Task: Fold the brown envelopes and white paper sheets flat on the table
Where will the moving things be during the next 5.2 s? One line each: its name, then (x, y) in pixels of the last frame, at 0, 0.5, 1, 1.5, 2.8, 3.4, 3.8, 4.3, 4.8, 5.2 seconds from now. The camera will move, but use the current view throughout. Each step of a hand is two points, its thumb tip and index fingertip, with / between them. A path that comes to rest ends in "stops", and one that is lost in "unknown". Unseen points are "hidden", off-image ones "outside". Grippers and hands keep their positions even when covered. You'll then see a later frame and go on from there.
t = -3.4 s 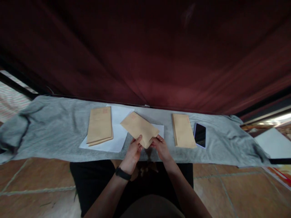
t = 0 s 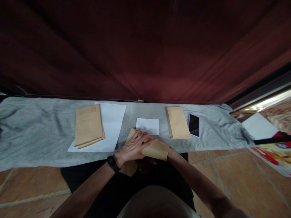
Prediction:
brown envelope: (149, 146) (148, 144) (146, 142) (134, 135) (125, 134) (124, 134) (125, 134) (131, 132) (134, 133) (140, 132)
folded white paper: (148, 126) (148, 126) (148, 126) (148, 122) (155, 129) (154, 128) (158, 127) (163, 137) (167, 141) (167, 136)
left hand: (144, 154)/(155, 139) (145, 151)/(154, 135) (145, 150)/(153, 133) (136, 142)/(136, 125) (130, 141)/(128, 124) (128, 143)/(127, 124) (128, 143)/(128, 124) (132, 142)/(135, 124) (135, 142)/(138, 123) (140, 143)/(143, 123)

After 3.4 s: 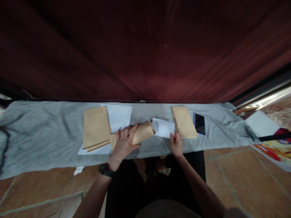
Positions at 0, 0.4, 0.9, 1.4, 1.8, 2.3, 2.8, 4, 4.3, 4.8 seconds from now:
brown envelope: (133, 135) (134, 135) (140, 133) (143, 134) (148, 133) (149, 133) (149, 134) (156, 121) (153, 119) (151, 121)
folded white paper: (163, 128) (167, 127) (173, 135) (176, 140) (174, 135) (168, 132) (167, 133) hidden hidden hidden
left hand: (137, 144)/(136, 125) (137, 143)/(136, 125) (141, 143)/(144, 124) (143, 142)/(147, 124) (149, 143)/(152, 123) (152, 144)/(152, 125) (151, 144)/(152, 125) (148, 137)/(139, 120) (151, 134)/(151, 133) (150, 132)/(148, 130)
right hand: (171, 135)/(171, 134) (176, 135)/(175, 134) (185, 139)/(181, 139) (185, 143)/(182, 142) (176, 139)/(176, 145) (165, 136)/(164, 143) (164, 138)/(164, 138) (169, 134)/(168, 135) (163, 137)/(163, 137) (160, 137)/(160, 139)

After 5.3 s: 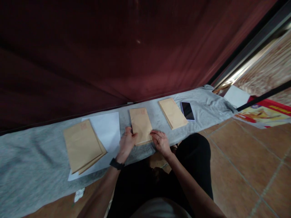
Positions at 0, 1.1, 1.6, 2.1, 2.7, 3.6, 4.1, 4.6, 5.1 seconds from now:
left hand: (137, 134)/(134, 129) (149, 127)/(151, 120) (151, 140)/(153, 131) (150, 154)/(152, 142) (150, 157)/(150, 145) (148, 157)/(150, 145) (149, 156)/(148, 145) (141, 148)/(143, 142) (140, 144)/(142, 144)
right hand: (153, 138)/(149, 136) (154, 137)/(150, 136) (155, 137)/(151, 136) (155, 138)/(152, 137) (146, 134)/(142, 129) (135, 127)/(131, 120) (143, 141)/(138, 138) (152, 143)/(149, 140) (152, 141)/(150, 140)

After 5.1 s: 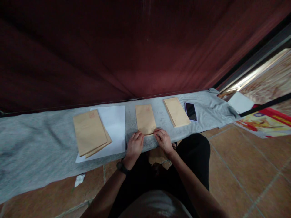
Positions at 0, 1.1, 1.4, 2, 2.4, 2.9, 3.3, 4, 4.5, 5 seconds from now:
left hand: (143, 137)/(145, 138) (143, 140)/(146, 137) (144, 141)/(146, 136) (151, 145)/(152, 135) (146, 145)/(145, 136) (142, 134)/(138, 127) (149, 133)/(146, 124) (151, 135)/(149, 131) (146, 137)/(142, 129) (154, 129)/(157, 123)
right hand: (155, 135)/(152, 135) (146, 144)/(144, 136) (152, 142)/(150, 134) (154, 142)/(152, 134) (154, 142)/(152, 133) (153, 141)/(152, 133) (150, 137)/(152, 132) (153, 133)/(151, 138) (147, 143)/(147, 133) (147, 144)/(146, 137)

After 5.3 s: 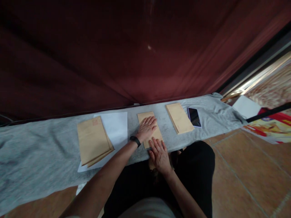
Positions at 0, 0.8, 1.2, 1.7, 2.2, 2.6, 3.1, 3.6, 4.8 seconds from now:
left hand: (156, 127)/(157, 120) (158, 130)/(159, 123) (158, 147)/(162, 139) (155, 159)/(156, 146) (153, 162)/(152, 148) (157, 162)/(155, 146) (155, 160)/(156, 145) (155, 162)/(153, 147) (148, 152)/(148, 141)
right hand: (150, 152)/(149, 142) (159, 151)/(157, 143) (161, 152)/(158, 144) (156, 154)/(154, 144) (162, 152)/(160, 143) (162, 151)/(160, 143) (156, 152)/(154, 143) (162, 150)/(161, 141) (160, 137)/(160, 142)

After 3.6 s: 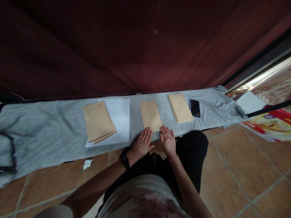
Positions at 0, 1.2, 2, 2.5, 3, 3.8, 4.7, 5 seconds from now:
brown envelope: (151, 116) (154, 113) (183, 106) (181, 106) stops
left hand: (153, 145)/(153, 132) (147, 135)/(149, 126) (147, 136)/(150, 129) (146, 136)/(150, 131) (146, 138)/(150, 132) (127, 139)/(125, 134) (118, 136)/(120, 136) (118, 139)/(122, 132)
right hand: (161, 135)/(160, 128) (159, 123)/(159, 128) (188, 117)/(187, 120) (187, 119)/(186, 121) unknown

